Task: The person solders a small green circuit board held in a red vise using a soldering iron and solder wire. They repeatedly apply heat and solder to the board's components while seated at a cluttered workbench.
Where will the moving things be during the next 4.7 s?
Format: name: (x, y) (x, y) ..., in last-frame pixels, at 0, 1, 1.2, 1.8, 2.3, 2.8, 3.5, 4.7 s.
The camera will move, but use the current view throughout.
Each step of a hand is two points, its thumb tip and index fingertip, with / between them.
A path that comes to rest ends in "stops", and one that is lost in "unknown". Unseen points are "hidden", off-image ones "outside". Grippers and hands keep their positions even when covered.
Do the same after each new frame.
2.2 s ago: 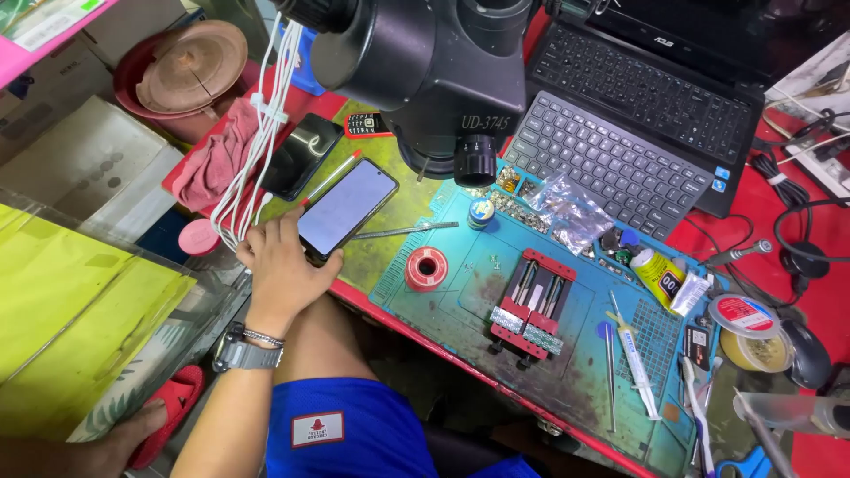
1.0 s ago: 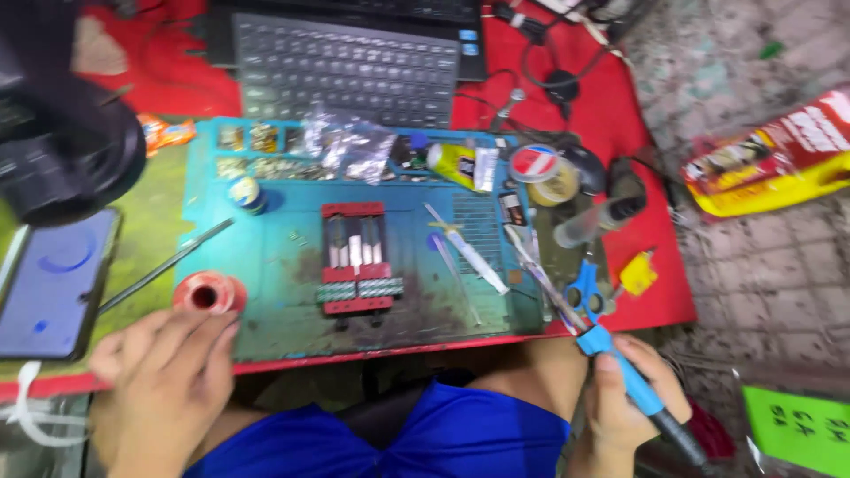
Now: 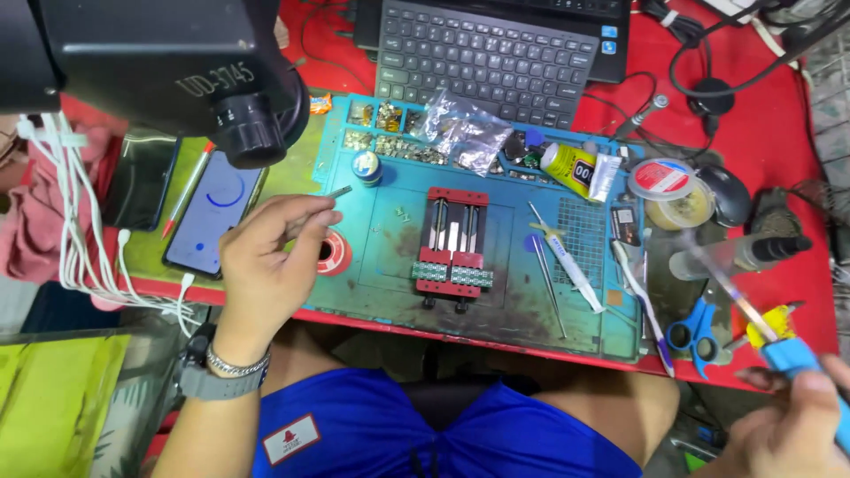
blue-handled soldering iron: (789, 356) (618, 342) (618, 342) (624, 346) (610, 339) (590, 341) stops
thin strand of solder wire: hidden (274, 259) hidden hidden hidden (375, 263) stops
left hand: (323, 214)/(329, 206) (237, 274)/(233, 271) (371, 249)/(367, 240) (469, 317)/(475, 305) (457, 289)/(463, 281) (458, 283)/(456, 277) (463, 283)/(461, 279) (465, 282)/(461, 279)
right hand: (815, 379)/(822, 358) (636, 346)/(628, 335) (636, 346)/(629, 335) (645, 353)/(637, 332) (610, 350)/(622, 330) (582, 347)/(589, 326) (579, 342)/(583, 328) (578, 340)/(582, 326)

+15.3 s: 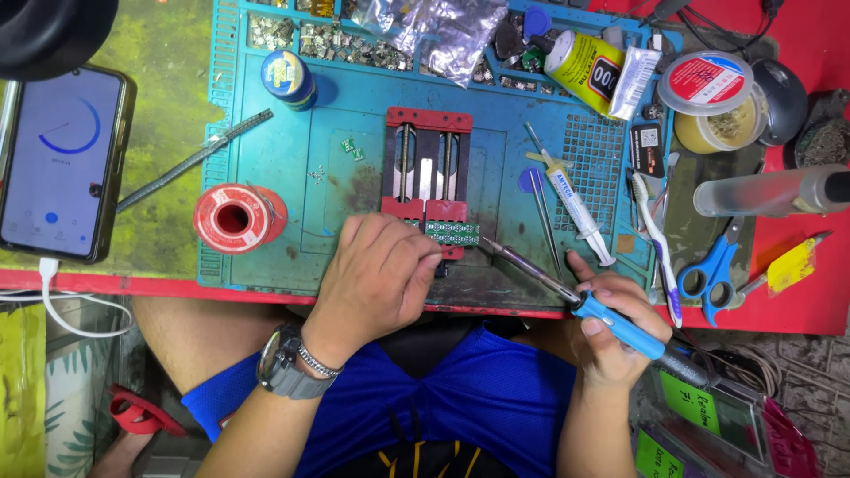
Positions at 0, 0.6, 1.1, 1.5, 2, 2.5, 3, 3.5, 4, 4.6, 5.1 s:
blue-handled soldering iron: (595, 309) (600, 310) (596, 313) (593, 313) (593, 313) (625, 317) outside outside hidden hidden hidden
red solder spool: (239, 218) (239, 218) (239, 218) (239, 218) (239, 218) (239, 218) (239, 218) (257, 214) (257, 257) outside (269, 419)
thin strand of solder wire: (315, 232) hidden hidden hidden hidden hidden (346, 225) (346, 225) (417, 316) (378, 339) (326, 302)
left hand: (440, 258)/(433, 249) (453, 264)/(441, 205) (447, 266)/(439, 223) (446, 264)/(438, 223) (445, 263)/(437, 224) (434, 273)/(430, 244) (345, 265)/(326, 225) (275, 232)/(231, 167) (278, 296)/(248, 225) outside (252, 460)/(240, 377)
right hand: (584, 324)/(596, 297) (598, 320)/(602, 300) (592, 320)/(601, 303) (588, 322)/(598, 304) (588, 320)/(597, 304) (626, 331)/(615, 307) outside outside (738, 295)/(742, 275) (401, 295)/(388, 292) (329, 430)/(333, 433)

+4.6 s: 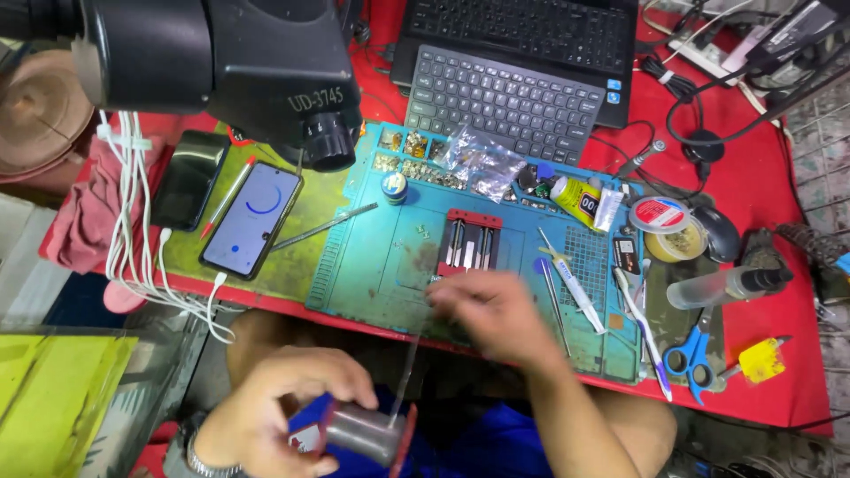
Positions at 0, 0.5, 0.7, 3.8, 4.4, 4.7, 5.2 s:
blue-handled soldering iron: hidden hidden hidden hidden (602, 356) (596, 353) (585, 352)
red solder spool: (364, 434) (355, 353) (338, 290) hidden (342, 266) stops
thin strand of solder wire: (410, 362) (374, 336) (361, 327) hidden hidden (354, 304) (353, 305)
left hand: (340, 448)/(345, 389) (342, 376)/(346, 325) (337, 319)/(321, 267) (404, 252)/(413, 249) (444, 303)/(451, 294) stops
right hand: (437, 305)/(429, 305) (383, 379)/(380, 397) (373, 337)/(390, 354) unknown

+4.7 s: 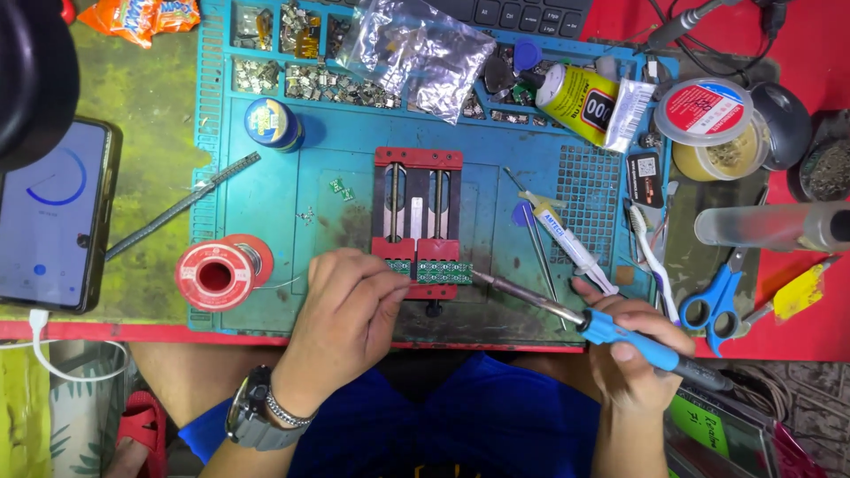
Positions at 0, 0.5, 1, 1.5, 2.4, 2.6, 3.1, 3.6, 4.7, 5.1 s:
blue-handled soldering iron: (604, 329) (589, 332) (584, 330) stops
right hand: (620, 350)/(618, 327) (605, 348)/(601, 327) (600, 345)/(596, 326) (603, 345)/(598, 325) (603, 346)/(599, 326) (601, 347)/(597, 326) (604, 345)/(602, 325) (603, 345)/(600, 325) (608, 344)/(602, 322) (600, 341)/(599, 323)

